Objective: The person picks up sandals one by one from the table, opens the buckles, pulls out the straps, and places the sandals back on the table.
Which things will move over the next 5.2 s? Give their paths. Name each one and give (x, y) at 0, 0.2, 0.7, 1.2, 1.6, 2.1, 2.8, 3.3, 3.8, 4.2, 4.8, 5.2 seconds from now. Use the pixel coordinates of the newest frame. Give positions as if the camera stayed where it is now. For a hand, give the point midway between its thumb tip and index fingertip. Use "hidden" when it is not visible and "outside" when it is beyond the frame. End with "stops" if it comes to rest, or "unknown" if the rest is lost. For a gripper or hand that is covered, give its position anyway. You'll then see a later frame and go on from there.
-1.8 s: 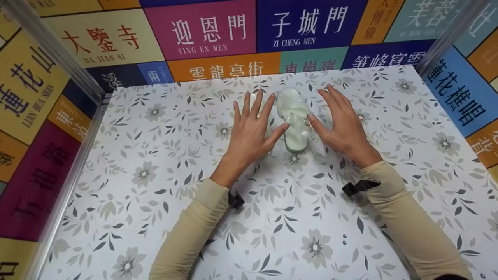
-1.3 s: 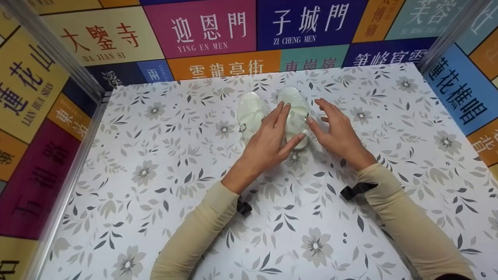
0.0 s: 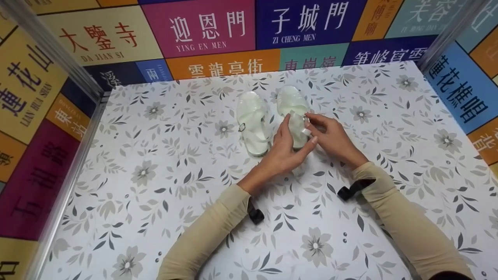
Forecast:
pale green buckled sandal: (294, 117) (295, 117) (295, 119) (296, 129) (289, 137) (290, 141) stops
left hand: (306, 123) (305, 122) (308, 125) (311, 141) (305, 151) (302, 147) (311, 146) stops
right hand: (309, 116) (309, 117) (311, 121) (314, 134) (308, 142) (309, 147) (317, 148) (315, 146) stops

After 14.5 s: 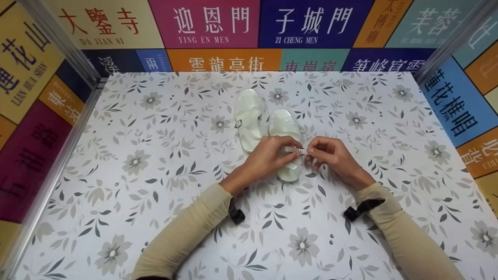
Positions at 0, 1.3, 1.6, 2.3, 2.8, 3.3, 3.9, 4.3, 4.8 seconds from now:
left hand: (306, 148) (307, 148) (307, 148) (307, 148) (307, 148) (303, 145) (297, 137) (299, 129) (289, 144)
right hand: (312, 149) (309, 152) (310, 151) (309, 151) (308, 151) (309, 146) (305, 144) (306, 144) (306, 139)

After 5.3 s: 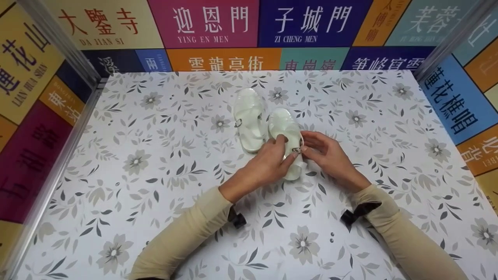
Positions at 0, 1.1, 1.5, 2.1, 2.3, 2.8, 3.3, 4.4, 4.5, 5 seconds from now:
pale green buckled sandal: (286, 143) (310, 114) stops
pale green buckled sandal: (250, 121) (250, 121) (250, 121) (250, 121) (250, 121) (250, 121) (250, 121) (260, 122) (262, 122) (276, 133)
left hand: (295, 145) (317, 117) (317, 116) (310, 106) (291, 103) (245, 100) (240, 114) (257, 121) (260, 123) (273, 133)
right hand: (305, 138) (328, 107) (332, 107) (332, 95) (321, 93) (283, 104) (270, 115) (273, 124) (275, 126) (289, 140)

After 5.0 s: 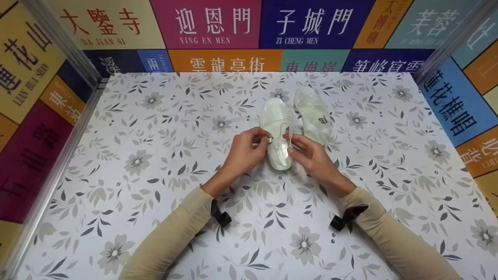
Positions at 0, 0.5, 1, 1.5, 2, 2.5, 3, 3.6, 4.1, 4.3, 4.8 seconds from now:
pale green buckled sandal: (278, 134) (283, 142) stops
left hand: (274, 134) (279, 142) (278, 142) (275, 148) (277, 146) (279, 145) stops
right hand: (291, 141) (296, 148) (285, 134) (279, 144) (279, 144) (280, 143) (281, 142) (281, 143) stops

